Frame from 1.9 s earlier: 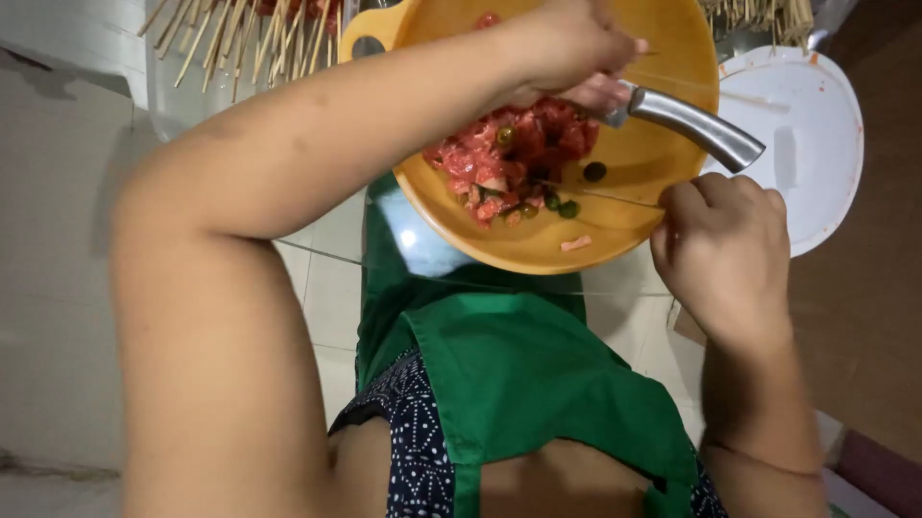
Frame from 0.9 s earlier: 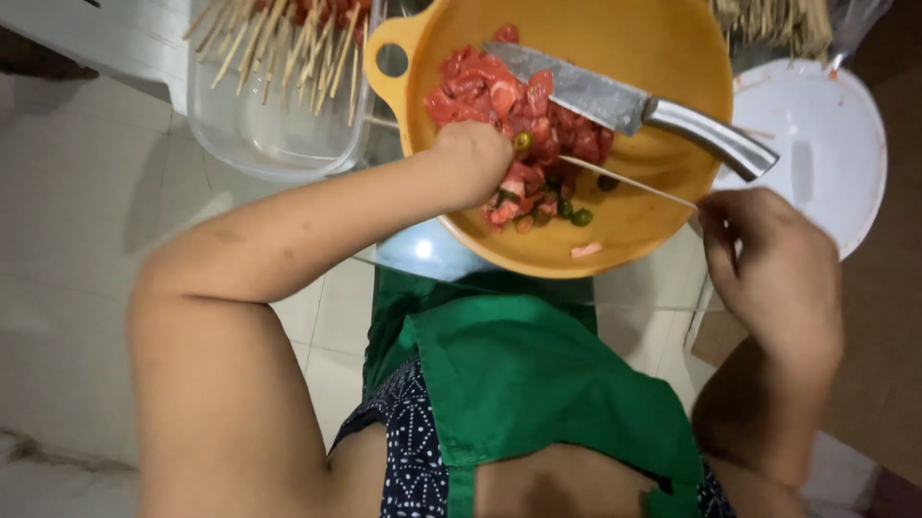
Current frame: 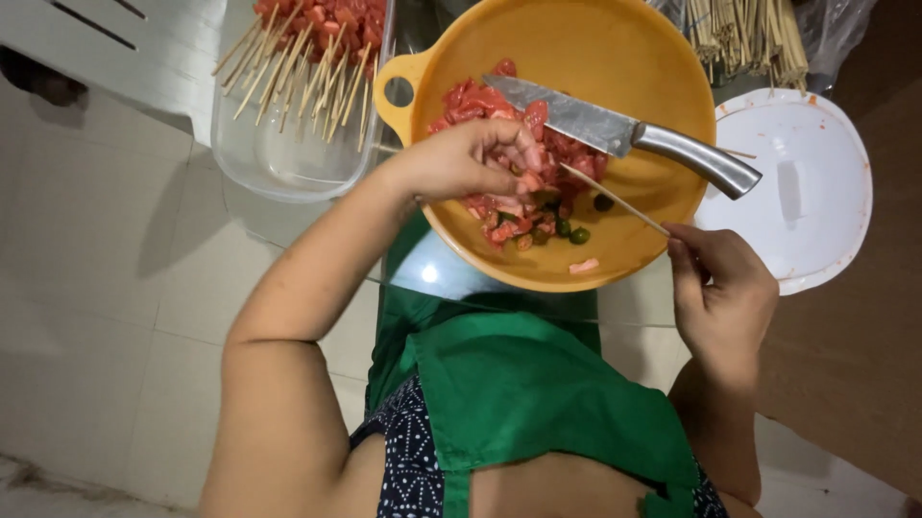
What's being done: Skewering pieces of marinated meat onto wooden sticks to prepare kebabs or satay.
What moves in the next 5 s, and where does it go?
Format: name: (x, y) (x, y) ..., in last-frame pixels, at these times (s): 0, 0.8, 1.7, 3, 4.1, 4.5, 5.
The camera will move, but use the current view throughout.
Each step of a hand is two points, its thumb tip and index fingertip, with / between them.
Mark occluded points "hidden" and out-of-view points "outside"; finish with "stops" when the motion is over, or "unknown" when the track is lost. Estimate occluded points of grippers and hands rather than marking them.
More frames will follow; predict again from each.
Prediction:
pale wooden skewer: (619, 201) (655, 190) (681, 192) (623, 206) (599, 217) (590, 216) (579, 205)
small pink meat piece: hidden hidden hidden (558, 144) (540, 176) (543, 172) (546, 155)
left hand: (524, 189)/(536, 172) (553, 209)/(554, 207) (576, 220)/(586, 217) (549, 141)/(561, 130) (542, 180)/(548, 166) (545, 182)/(550, 175) (546, 165)/(558, 153)
right hand: (682, 240)/(669, 227) (703, 244)/(696, 222) (709, 257)/(708, 236) (667, 255)/(661, 241) (656, 252)/(637, 251) (637, 262)/(622, 245) (608, 248)/(578, 245)

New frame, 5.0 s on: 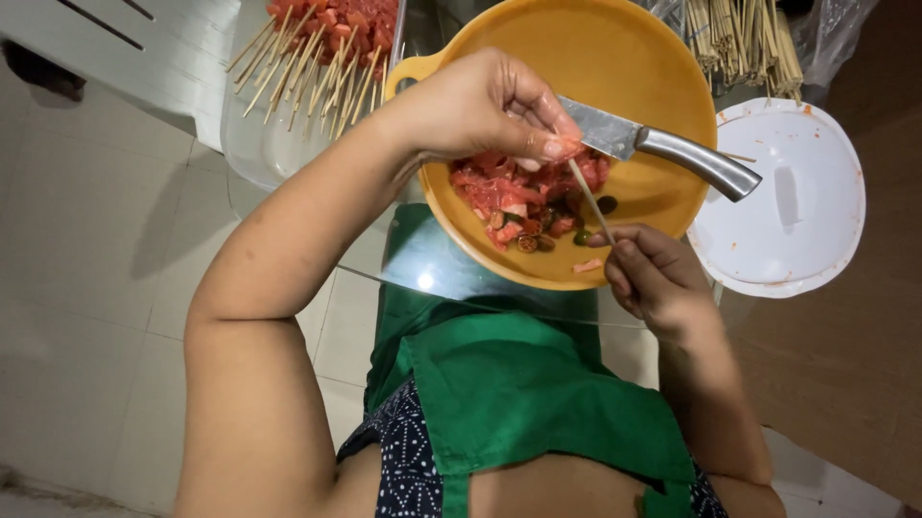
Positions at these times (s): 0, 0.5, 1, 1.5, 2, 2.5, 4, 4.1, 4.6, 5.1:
pale wooden skewer: (592, 201) (594, 157) (639, 187) (654, 165) (616, 189) (607, 189) (580, 176) (584, 175) (610, 179) (608, 184)
steel kitchen knife: (635, 138) (635, 138) (635, 138) (651, 109) (645, 130) stops
small pink meat piece: (566, 147) (594, 157) (637, 185) (651, 162) (616, 186) (608, 186) (576, 172) (579, 170) (608, 175) (609, 179)
large red meat slice: hidden hidden hidden (519, 136) (535, 129) (533, 135) (553, 111) (547, 127) (535, 123) (525, 121)
left hand: (567, 156)/(577, 146) (575, 160)/(588, 146) (474, 123)/(479, 126) (509, 147)/(502, 139) (508, 165)/(535, 120) (516, 153)/(526, 132) (529, 188)/(569, 121) (538, 175)/(576, 118) (481, 134)/(497, 98) (511, 116)/(531, 95)
right hand: (620, 243)/(590, 241) (621, 203)/(604, 194) (684, 220)/(672, 208) (701, 197)/(689, 184) (661, 225)/(656, 207) (652, 227)/(644, 209) (621, 204)/(609, 196) (623, 206)/(614, 198) (650, 218)/(643, 200) (645, 223)/(640, 207)

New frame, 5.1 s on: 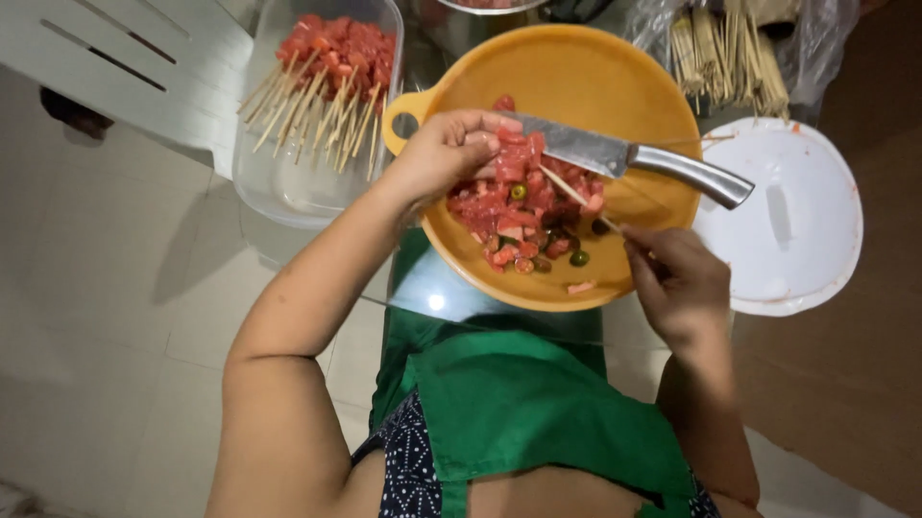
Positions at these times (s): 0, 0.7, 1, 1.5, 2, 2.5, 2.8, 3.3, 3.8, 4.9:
pale wooden skewer: (594, 209) (590, 211) (591, 212) (581, 223) (586, 231) (585, 232) (587, 231) (602, 207) (588, 205) (581, 206)
small pink meat piece: (594, 204) (589, 207) (590, 207) (581, 218) (592, 231) (586, 230) (589, 228) (604, 204) (588, 200) (581, 203)
large red meat slice: (511, 151) (498, 155) (499, 161) (497, 181) (501, 180) (509, 189) (516, 189) (529, 152) (529, 136) (521, 142)
left hand: (498, 147)/(517, 127) (506, 134)/(512, 118) (508, 163)/(504, 143) (506, 179)/(509, 170) (495, 183)/(510, 179) (509, 196)/(520, 188) (523, 194)/(532, 186) (541, 164)/(549, 116) (532, 138)/(549, 123) (540, 142)/(536, 120)
right hand: (631, 245)/(625, 230) (623, 243)/(618, 229) (632, 243)/(623, 227) (626, 251)/(615, 239) (643, 272)/(633, 250) (640, 269)/(628, 250) (643, 268)/(629, 249) (647, 244)/(634, 232) (624, 237)/(618, 218) (616, 236)/(610, 222)

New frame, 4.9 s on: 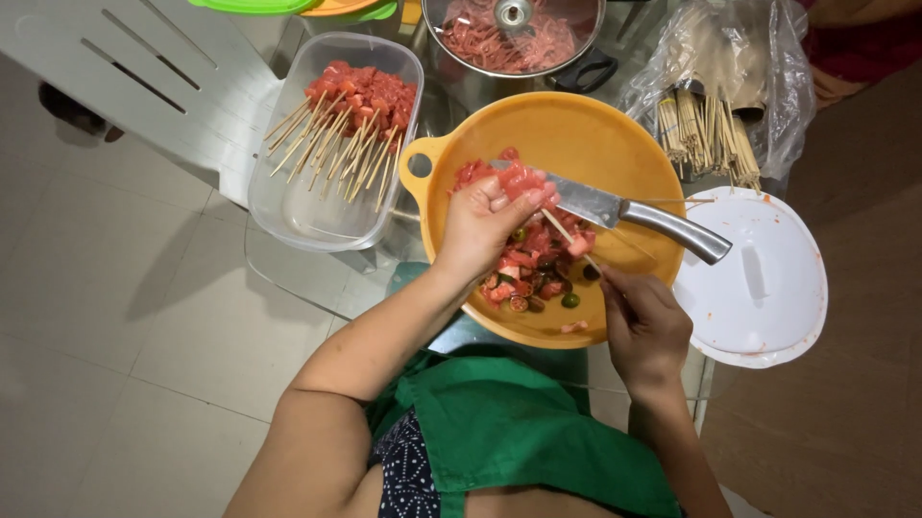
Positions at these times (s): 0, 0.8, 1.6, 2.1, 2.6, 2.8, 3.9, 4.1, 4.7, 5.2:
pale wooden skewer: (578, 249) (572, 244) (573, 248) (569, 248) (563, 238) (565, 248) (579, 251) (580, 248) (575, 246) (612, 241)
small pink meat piece: (578, 246) (569, 235) (569, 242) (565, 241) (561, 233) (558, 239) (572, 238) (571, 236) hidden hidden
large red meat slice: (527, 187) (536, 186) (540, 195) (543, 198) (548, 203) (549, 202) (553, 205) (556, 204) (569, 220) (601, 222)
left hand: (545, 189)/(542, 170) (557, 190)/(551, 174) (543, 184)/(550, 175) (544, 190)/(549, 188) (559, 210)/(565, 193) (547, 202)/(556, 186) (539, 190)/(558, 182) (544, 192)/(559, 184) (580, 231)/(582, 203) (481, 204)/(496, 211)
right hand: (609, 279)/(603, 265) (589, 267)/(582, 261) (596, 269)/(581, 281) (585, 267)/(573, 273) (578, 263)/(575, 255) (583, 269)/(568, 270) (589, 271)/(591, 261) (588, 265)/(593, 257) (586, 269)/(582, 266) (630, 276)/(624, 268)

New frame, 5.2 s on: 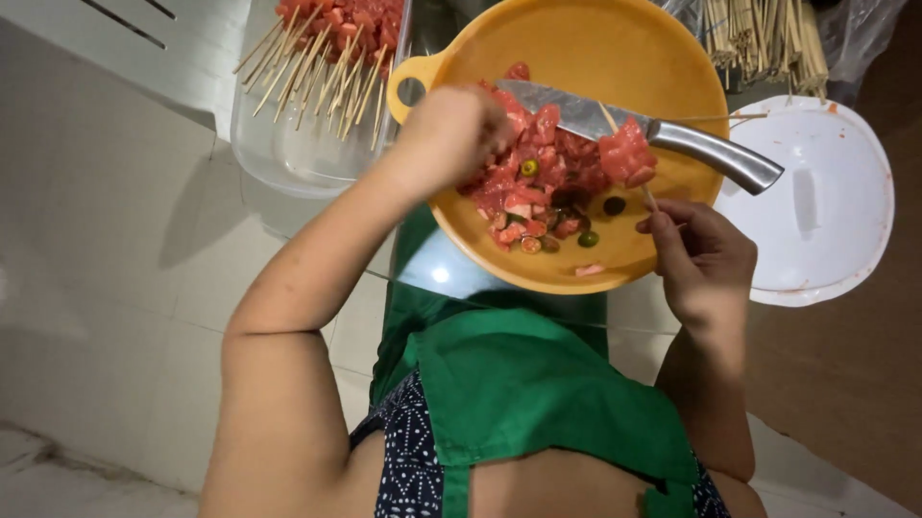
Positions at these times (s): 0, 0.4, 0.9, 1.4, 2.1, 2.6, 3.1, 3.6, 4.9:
pale wooden skewer: (638, 173) (638, 192) (614, 203) (606, 204) (661, 185) stops
yellowish wooden skewer: (657, 174) (657, 174) (657, 174) (657, 174) (631, 154) (618, 145) (632, 142) (642, 170) (678, 146)
thin wooden skewer: (699, 118) (699, 118) (699, 118) (699, 118) (699, 118) (673, 43) (651, 67) stops
steel kitchen knife: (647, 131) (647, 131) (647, 131) (647, 131) (647, 131) (661, 90) (645, 108) stops
large red meat slice: (625, 151) (622, 173) (600, 185) (590, 184) (601, 171) stops
red meat slice: hidden hidden (536, 152) (531, 129) (476, 135) (470, 128) (472, 123) hidden hidden
left hand: (485, 135)/(503, 143) (506, 179)/(505, 168) (530, 139)/(540, 145) (538, 142)/(537, 122) (480, 142)/(490, 129) (473, 136)/(490, 117) (442, 123)/(472, 125) (478, 137)/(487, 135) (564, 211)/(568, 220)
right hand: (658, 214)/(652, 204) (660, 227)/(655, 223) (642, 237)/(636, 236) (628, 236)/(626, 232) (635, 169)/(636, 174) (633, 151)/(645, 138) (674, 170)/(659, 144) (712, 221)/(696, 210) (715, 201)/(713, 178)

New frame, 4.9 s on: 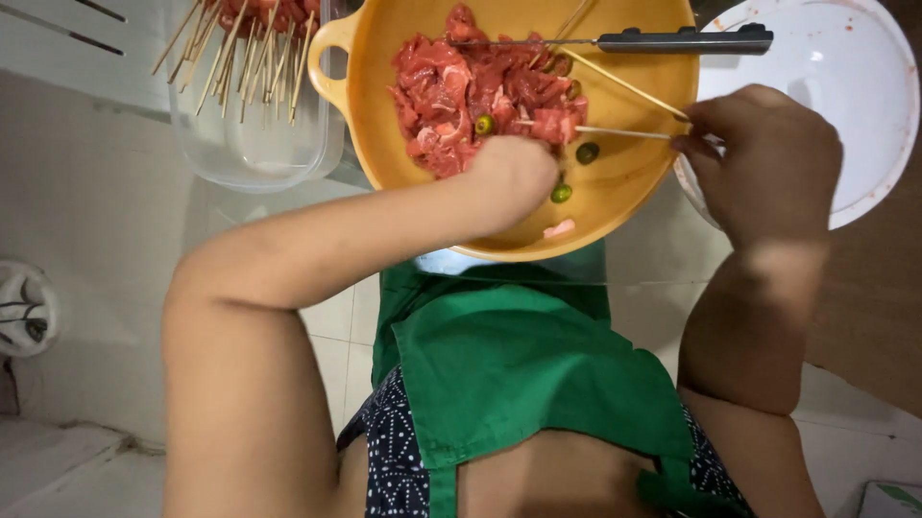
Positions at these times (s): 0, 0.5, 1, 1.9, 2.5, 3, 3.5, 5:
yellowish wooden skewer: (628, 86) (651, 94) (555, 160) (549, 162) (539, 165) (536, 151) (656, 147) (597, 153)
small pink meat piece: hidden hidden (482, 110) (475, 112) (478, 112) (520, 136) (666, 158) (618, 173)
left hand: (528, 174)/(537, 182) (525, 195)/(532, 196) (473, 117)/(488, 99) (469, 109)/(480, 114) (479, 114)/(487, 113) (524, 143)/(517, 153) (532, 211)/(541, 168) (485, 103)/(486, 64)
right hand: (686, 143)/(680, 116) (717, 157)/(703, 131) (609, 206)/(603, 187) (621, 203)/(603, 196) (596, 201)/(583, 192) (579, 199)/(565, 182) (690, 183)/(681, 171) (639, 186)/(629, 184)

